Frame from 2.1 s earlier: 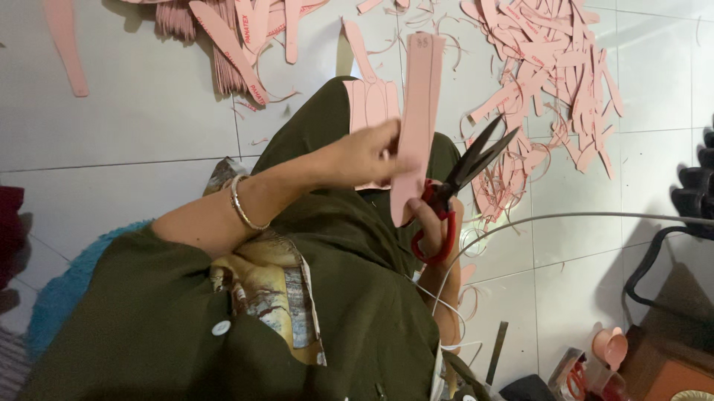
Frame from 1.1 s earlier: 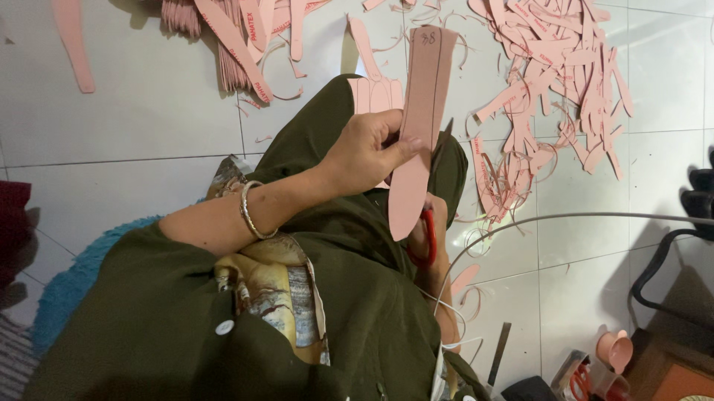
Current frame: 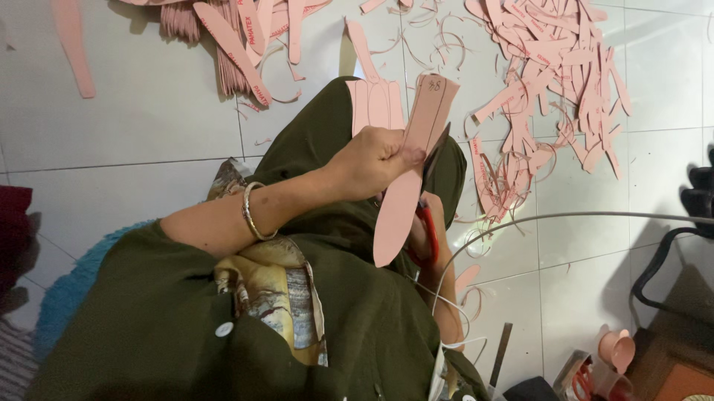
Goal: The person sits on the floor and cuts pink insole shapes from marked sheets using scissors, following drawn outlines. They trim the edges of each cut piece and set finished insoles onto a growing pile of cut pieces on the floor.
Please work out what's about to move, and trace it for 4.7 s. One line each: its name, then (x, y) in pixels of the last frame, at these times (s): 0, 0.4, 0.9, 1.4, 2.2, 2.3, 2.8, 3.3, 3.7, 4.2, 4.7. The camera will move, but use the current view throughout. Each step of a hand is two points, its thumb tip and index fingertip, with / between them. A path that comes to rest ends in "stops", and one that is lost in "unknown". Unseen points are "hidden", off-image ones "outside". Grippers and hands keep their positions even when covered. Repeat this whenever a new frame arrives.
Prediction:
red-handled scissors: (425, 189) (427, 179) (424, 189) (427, 183) (429, 169) (429, 169) (429, 168) (429, 163) (489, 129) (503, 152) (448, 151)
pink insole piece: (411, 169) (415, 181) (415, 176) (413, 187) (407, 198) (408, 198) (407, 198) (401, 201) (384, 146) (456, 45) (421, 61)
left hand: (420, 155)/(409, 168) (424, 161)/(409, 178) (428, 136)/(417, 145) (425, 149)/(418, 156) (421, 160)/(411, 171) (424, 159)/(411, 171) (420, 158)/(406, 170) (414, 164)/(402, 174) (411, 138)/(407, 131) (415, 79)/(398, 69) (416, 132)/(420, 129)
right hand: (388, 200)/(383, 199) (390, 197)/(393, 206) (392, 192)/(389, 199) (398, 185)/(399, 197) (396, 181)/(397, 191) (397, 181)/(396, 192) (392, 185)/(390, 195) (409, 172)/(400, 183) (453, 138)/(449, 139) (469, 145)/(462, 141) (414, 151)/(404, 154)

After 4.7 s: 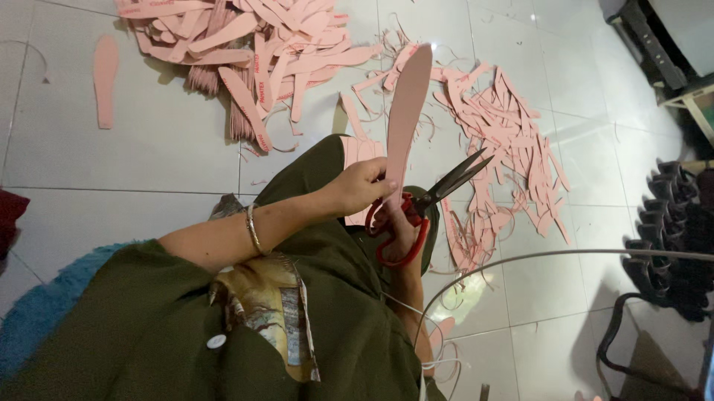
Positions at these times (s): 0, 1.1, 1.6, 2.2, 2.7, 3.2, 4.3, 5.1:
red-handled scissors: (424, 200) (422, 193) (416, 191) (427, 194) (428, 197) (426, 198) (412, 195) (373, 213)
pink insole piece: (403, 126) (358, 179) (353, 182) (343, 174) (341, 167) (341, 167) (378, 131) (366, 110)
left hand: (397, 182)/(400, 180) (362, 176)/(363, 184) (356, 179)/(357, 188) (344, 174)/(341, 180) (338, 168)/(324, 166) (335, 166)/(317, 163) (382, 181)/(387, 176) (367, 170)/(368, 153)
right hand: (395, 198)/(386, 201) (409, 209)/(401, 199) (403, 211)/(394, 205) (411, 211)/(412, 213) (421, 219)/(429, 221) (419, 223)/(432, 225) (386, 203)/(382, 203) (367, 218)/(351, 218)

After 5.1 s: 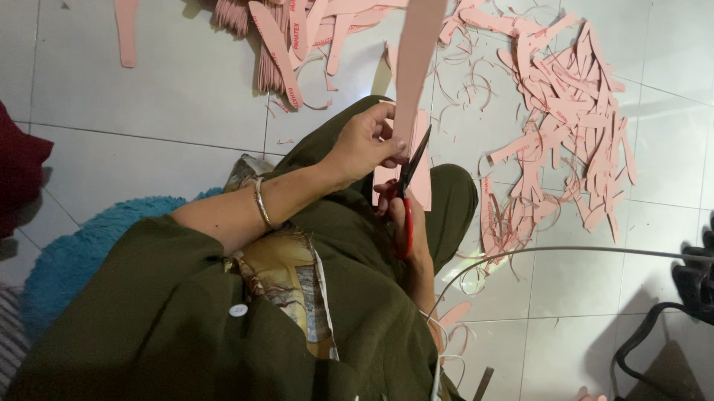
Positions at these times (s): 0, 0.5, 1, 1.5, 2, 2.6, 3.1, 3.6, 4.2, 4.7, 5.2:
red-handled scissors: (403, 187) (402, 188) (408, 199) (408, 200) (406, 199) (407, 199) (411, 199) (414, 197) (415, 195) stops
pink insole piece: (413, 69) (411, 69) (418, 73) (427, 76) (441, 83) (425, 90) (424, 100) (418, 117) (413, 133) (406, 140) (404, 148)
left hand: (403, 141)/(407, 120) (406, 149)/(403, 125) (415, 157)/(412, 131) (415, 161)/(409, 142) (414, 160)/(405, 157) (410, 151)/(400, 152) (413, 160)/(402, 159) (412, 161)/(411, 160) (413, 157)/(412, 154) (411, 149)/(410, 147) (412, 161)/(413, 157)
right hand: (396, 192)/(378, 189) (397, 199)/(376, 195) (400, 209)/(379, 198) (413, 220)/(382, 217) (397, 212)/(382, 210) (387, 205)/(381, 219) (389, 207)/(383, 222) (386, 207)/(381, 217) (388, 207)/(380, 214) (383, 206)/(376, 213) (390, 200)/(380, 211)

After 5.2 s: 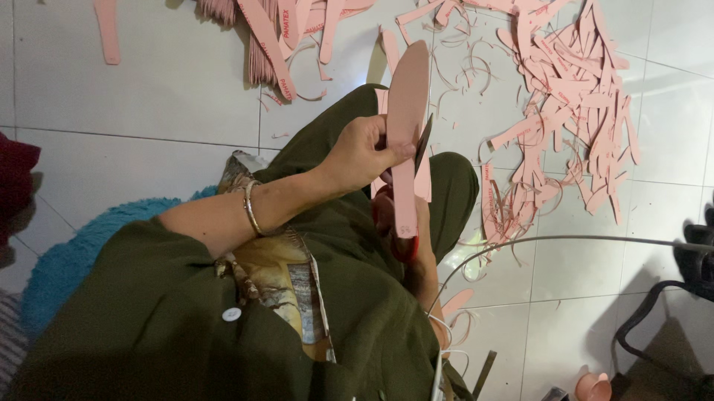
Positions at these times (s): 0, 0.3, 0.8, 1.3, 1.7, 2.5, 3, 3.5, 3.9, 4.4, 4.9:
red-handled scissors: (413, 182) (415, 182) (412, 182) (416, 181) (416, 179) (449, 178) (516, 191) (469, 173) (410, 187) (414, 190) (419, 192)
pink insole piece: (403, 138) (405, 149) (400, 160) (403, 175) (400, 179) (396, 119) (419, 157) (423, 110) (419, 108) (419, 116) (418, 129)
left hand: (410, 152)/(412, 148) (412, 156)/(414, 152) (408, 138)/(410, 133) (409, 152)/(412, 147) (409, 159)/(410, 155) (397, 106)/(400, 102) (375, 132)/(380, 124) (407, 148)/(406, 140) (409, 154)/(405, 147) (412, 160)/(411, 152) (416, 162)/(415, 155)
right hand: (390, 191)/(380, 203) (392, 189)/(381, 202) (387, 194)/(379, 197) (389, 194)/(380, 196) (392, 191)/(382, 194) (424, 189)/(407, 188) (490, 183)/(484, 187) (439, 184)/(433, 167) (396, 198)/(389, 194) (397, 194)/(391, 207) (395, 201)/(388, 208)

